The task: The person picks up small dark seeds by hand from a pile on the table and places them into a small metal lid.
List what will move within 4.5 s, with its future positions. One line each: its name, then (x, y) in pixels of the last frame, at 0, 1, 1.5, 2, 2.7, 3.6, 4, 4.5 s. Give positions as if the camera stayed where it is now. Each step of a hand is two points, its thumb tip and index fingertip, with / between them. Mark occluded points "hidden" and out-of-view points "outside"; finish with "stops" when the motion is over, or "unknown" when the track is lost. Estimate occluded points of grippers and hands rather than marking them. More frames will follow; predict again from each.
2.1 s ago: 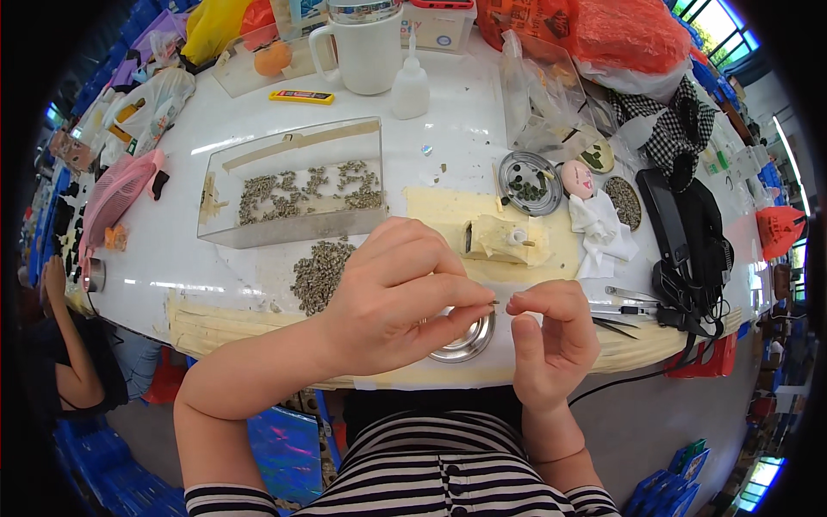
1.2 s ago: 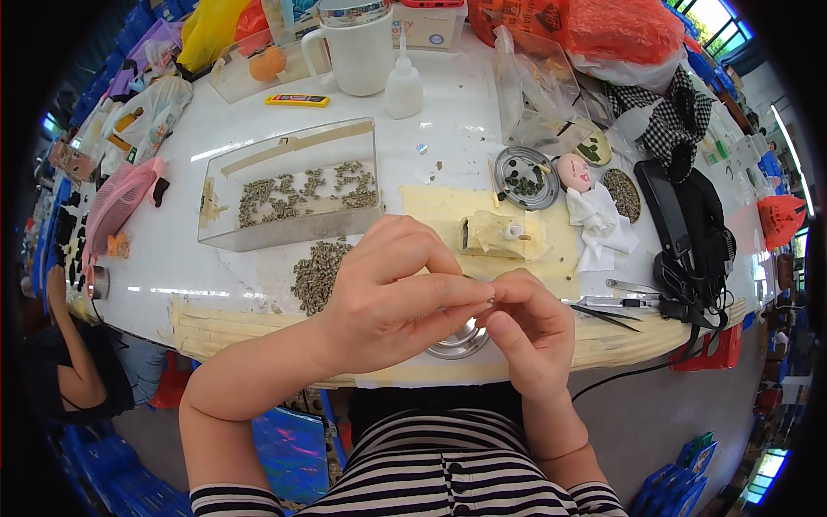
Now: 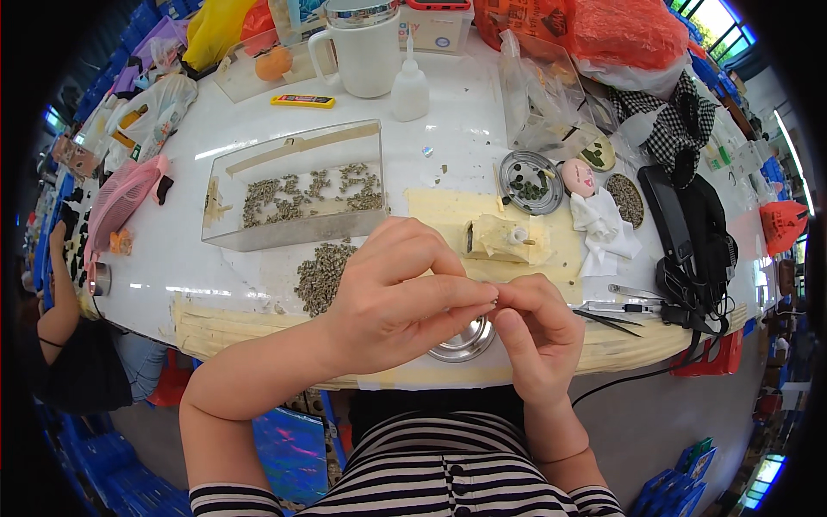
thin glue applicator needle: (529, 242) (575, 285) (553, 296) (552, 295) (536, 236) stops
right hand: (492, 315)/(491, 289) (576, 285)/(581, 273) (564, 301)/(557, 285) (564, 300)/(555, 285) (543, 236)/(555, 225) (485, 307)/(497, 294) (486, 314)/(492, 308) (491, 310)/(496, 295)

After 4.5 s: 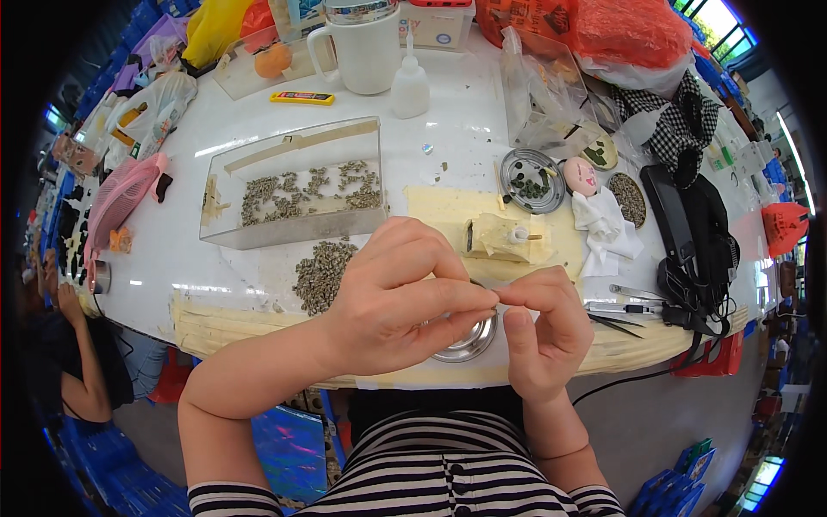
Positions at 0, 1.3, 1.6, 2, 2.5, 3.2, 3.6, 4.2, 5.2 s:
small metal jewelry piece: (498, 304) (497, 299) (497, 306) (497, 301) (496, 302) (498, 307) (497, 306) (489, 295) (477, 297)
left hand: (469, 311)/(487, 299) (469, 303)/(488, 290) (468, 306)/(491, 294) (468, 303)/(489, 288) (467, 306)/(491, 292) (469, 309)/(491, 295) (469, 310)/(491, 295) (466, 299)/(482, 283) (461, 299)/(475, 288)

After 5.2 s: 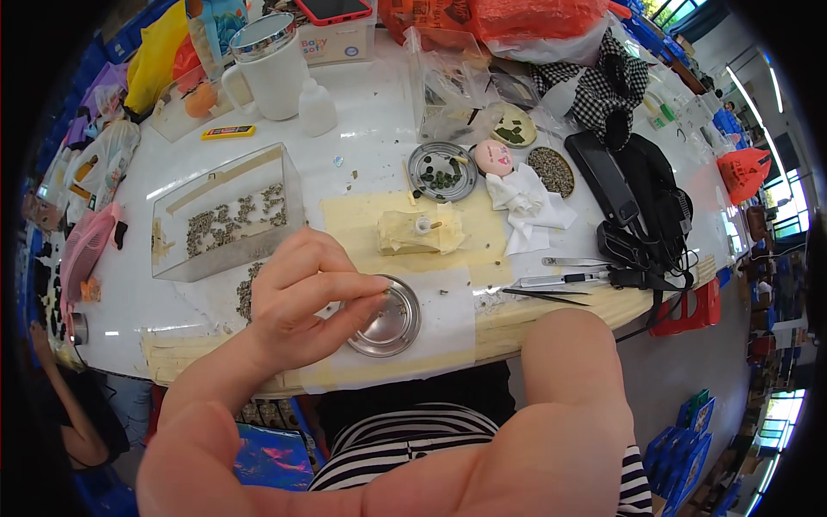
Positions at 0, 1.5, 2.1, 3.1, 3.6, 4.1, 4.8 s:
small metal jewelry piece: (389, 291) (368, 280) (383, 293) (381, 301) (372, 277) (387, 277) (385, 276)
left hand: (377, 296)/(381, 283) (355, 280)/(358, 271) (372, 295)/(378, 284) (372, 307)/(375, 291) (361, 282)/(360, 266) (370, 284)/(372, 268) (367, 285)/(370, 266)
right hand: (303, 482)/(278, 480) (329, 499)/(322, 489) (340, 510)/(336, 497) (311, 502)/(316, 481) (391, 406)/(405, 389) (394, 285)/(389, 275) (396, 290)/(391, 269)

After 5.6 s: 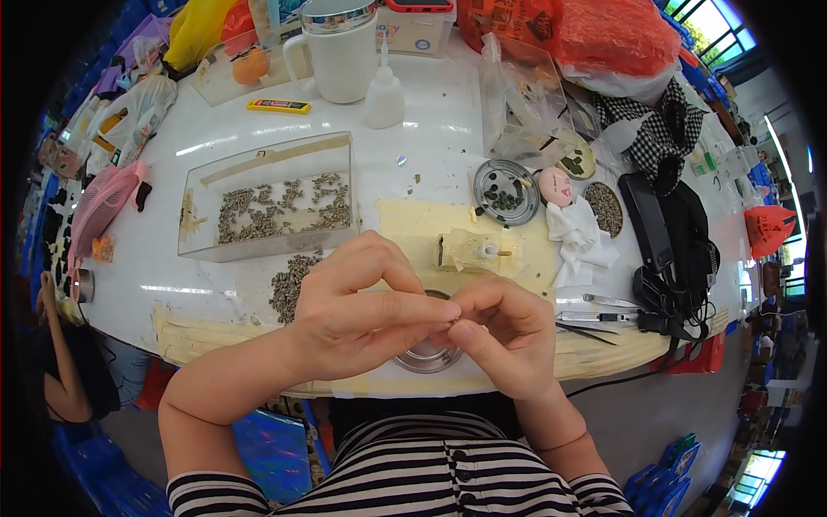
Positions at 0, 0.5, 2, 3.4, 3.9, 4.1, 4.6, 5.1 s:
small metal jewelry piece: (454, 322) (435, 314) (446, 301) (435, 296) hidden hidden hidden hidden
left hand: (433, 321)/(449, 311) (421, 314)/(439, 301) (427, 304)/(437, 291) (414, 300)/(436, 292) (419, 251)/(438, 245) (436, 249)/(456, 243) (411, 307)/(433, 288) (422, 311)/(426, 274)
right hand: (448, 331)/(443, 312) (431, 327)/(436, 314) (453, 320)/(448, 294) (530, 370)/(516, 358) (538, 373)/(514, 384) (531, 356)/(521, 356) (505, 437)/(508, 436) (501, 373)/(504, 366)

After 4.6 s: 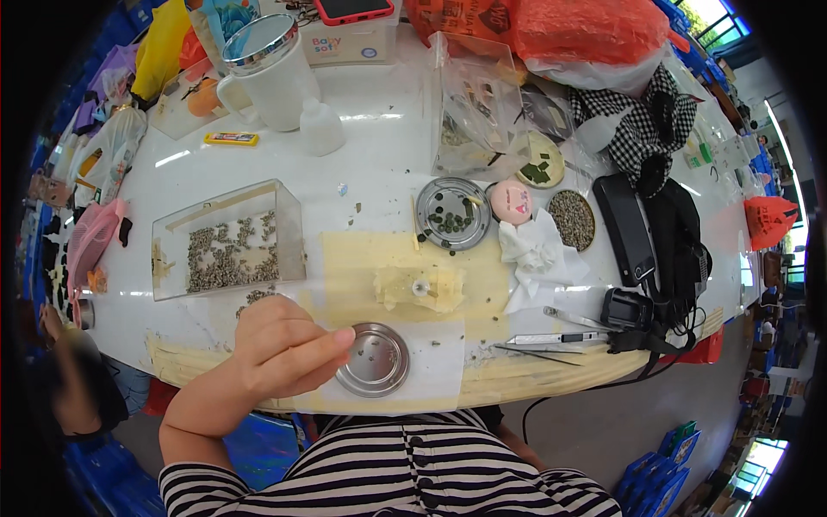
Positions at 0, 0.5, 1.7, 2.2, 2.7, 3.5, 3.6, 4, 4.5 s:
left hand: (348, 340)/(355, 331) (349, 350)/(344, 321) (300, 327)/(292, 315) (293, 333)/(281, 328) (285, 331)/(279, 323) (283, 332)/(279, 330) (281, 333)/(276, 331) (361, 379)/(361, 383) (380, 371)/(362, 344)
right hand: (491, 431)/(494, 429) (486, 369)/(490, 361) (446, 454)/(423, 415) (472, 414)/(462, 383) (479, 372)/(468, 358) (465, 369)/(455, 361) (463, 369)/(454, 360) (423, 385)/(416, 377) (403, 351)/(394, 345)

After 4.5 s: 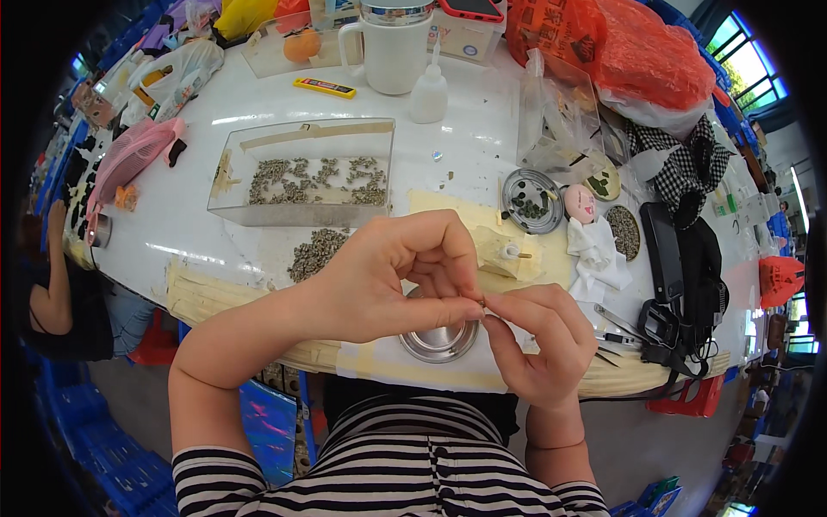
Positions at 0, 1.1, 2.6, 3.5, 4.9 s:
left hand: (467, 323)/(458, 290) (470, 316)/(476, 302) (475, 311)/(491, 299) stops
right hand: (484, 312)/(489, 297) (491, 307)/(500, 295) stops

